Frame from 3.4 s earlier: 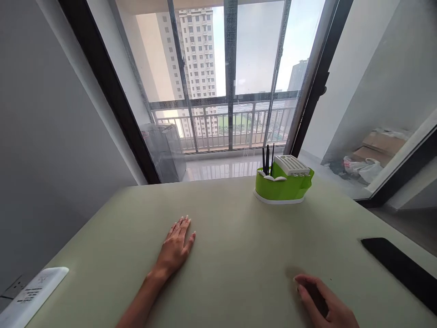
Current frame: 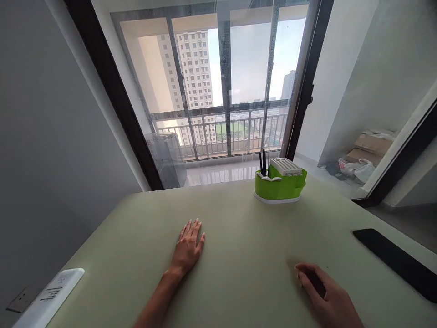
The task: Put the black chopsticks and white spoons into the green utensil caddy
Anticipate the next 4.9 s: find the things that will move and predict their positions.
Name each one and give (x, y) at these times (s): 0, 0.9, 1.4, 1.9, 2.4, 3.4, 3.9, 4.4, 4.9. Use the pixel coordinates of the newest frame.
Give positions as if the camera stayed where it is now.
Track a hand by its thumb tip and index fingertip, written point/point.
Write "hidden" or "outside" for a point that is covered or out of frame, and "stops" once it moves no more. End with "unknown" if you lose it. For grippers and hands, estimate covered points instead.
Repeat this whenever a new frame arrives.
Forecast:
green utensil caddy: (280, 183) (280, 183) (279, 183) (261, 188) (239, 205) stops
bundle of black chopsticks: (264, 165) (264, 165) (264, 165) (264, 165) (264, 165) (222, 186) (208, 175) (146, 236) (138, 275)
left hand: (203, 236)/(202, 223) (203, 236)/(202, 224) (203, 237)/(202, 224) (202, 237)/(202, 225) (203, 236)/(202, 224) (229, 175)/(227, 176) (199, 155)/(198, 158) (149, 205)/(148, 208) (153, 243)/(141, 240)
right hand: (300, 273)/(297, 273) (295, 261)/(292, 258) (288, 202)/(299, 184) (273, 216)/(274, 195) (257, 241)/(254, 215) (270, 248)/(266, 231) (270, 250)/(265, 235) (270, 254)/(264, 239) (271, 254)/(263, 242)

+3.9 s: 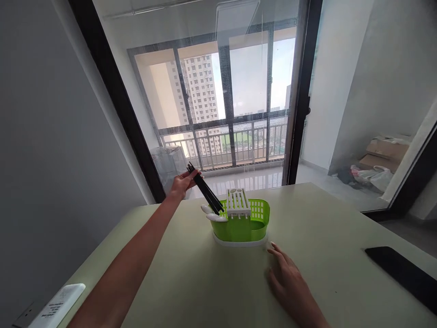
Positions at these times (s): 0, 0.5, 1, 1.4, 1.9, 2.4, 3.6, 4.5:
bundle of black chopsticks: (206, 190) (135, 254) (121, 295) (122, 290) stops
bunch of white spoons: (213, 215) (213, 215) (213, 215) (213, 215) (219, 219) (223, 219) (171, 196) (161, 270)
left hand: (198, 169)/(197, 171) (150, 220)/(150, 222) (153, 258)/(142, 255) (171, 237)/(165, 229) (227, 234)/(227, 203) (232, 226)/(226, 216) (168, 183)/(165, 199) (174, 245)/(159, 252)
right hand: (272, 270)/(267, 252) (272, 274)/(266, 256) (273, 274)/(265, 260) (273, 273)/(266, 262) (273, 274)/(266, 262) (272, 274)/(265, 262) (271, 275)/(263, 265) (271, 274)/(263, 267)

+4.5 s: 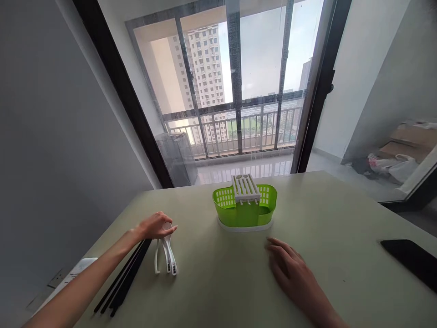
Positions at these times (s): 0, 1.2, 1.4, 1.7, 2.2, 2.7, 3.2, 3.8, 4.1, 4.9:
green utensil caddy: (245, 206) (245, 206) (244, 206) (208, 195) (176, 200) (169, 201) stops
left hand: (178, 228)/(164, 233) (268, 195)/(262, 174) (257, 196)/(256, 181) (207, 185)/(210, 175) (168, 188)/(170, 181) (218, 238)/(226, 223) (228, 271)/(234, 246) (225, 271)/(232, 247) (222, 269)/(230, 248) (221, 270)/(228, 249)
right hand: (274, 259)/(266, 252) (273, 260)/(265, 253) (273, 259)/(265, 254) (274, 261)/(265, 255) (274, 262)/(266, 256) (275, 261)/(266, 256) (274, 266)/(266, 258) (271, 274)/(264, 256) (271, 275)/(264, 256) (270, 278)/(264, 258)

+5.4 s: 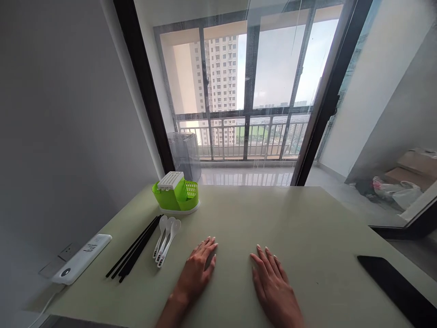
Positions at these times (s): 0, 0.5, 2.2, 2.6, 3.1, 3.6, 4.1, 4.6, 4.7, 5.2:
bundle of black chopsticks: (136, 248) (136, 248) (139, 246) (142, 245) (140, 245) (131, 243) (194, 269) (214, 293) (216, 301) (213, 315)
left hand: (213, 258)/(221, 244) (214, 258)/(221, 244) (136, 255)/(126, 254) (145, 253)/(135, 254) (144, 251)/(138, 247) (137, 252)/(135, 251) (198, 259)/(197, 255) (213, 268)/(213, 256) (215, 270)/(214, 257) (213, 275)/(215, 259)
right hand: (254, 272)/(250, 255) (255, 272)/(251, 256) (257, 271)/(253, 258) (259, 274)/(255, 261) (260, 275)/(255, 262) (261, 276)/(255, 264) (259, 272)/(254, 259) (227, 277)/(226, 252) (224, 276)/(222, 252) (221, 271)/(220, 249)

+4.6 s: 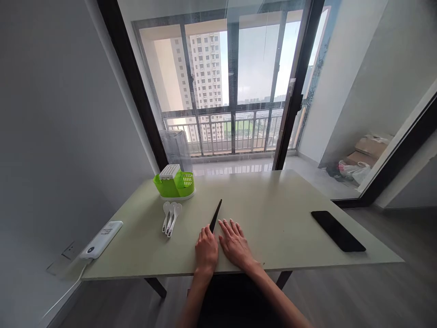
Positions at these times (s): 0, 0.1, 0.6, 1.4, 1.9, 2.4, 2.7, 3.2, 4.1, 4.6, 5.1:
bunch of white spoons: (171, 218) (171, 218) (171, 218) (171, 212) (171, 216) (175, 216) (178, 217) (198, 214) (225, 223) (228, 223) (230, 223)
left hand: (210, 234)/(210, 226) (212, 235)/(211, 227) (211, 238)/(212, 228) (188, 222)/(183, 214) (174, 220)/(164, 219) (174, 222)/(171, 221) (177, 223)/(176, 221) (195, 222)/(197, 221) (221, 230)/(222, 226) (226, 234)/(228, 226) (227, 234)/(229, 228)
right hand: (221, 237)/(220, 222) (219, 237)/(216, 222) (217, 235)/(215, 221) (224, 243)/(221, 228) (225, 244)/(222, 231) (225, 244)/(222, 232) (225, 245)/(221, 233) (225, 245)/(221, 234) (225, 244)/(221, 230) (228, 242)/(225, 228) (235, 240)/(231, 224)

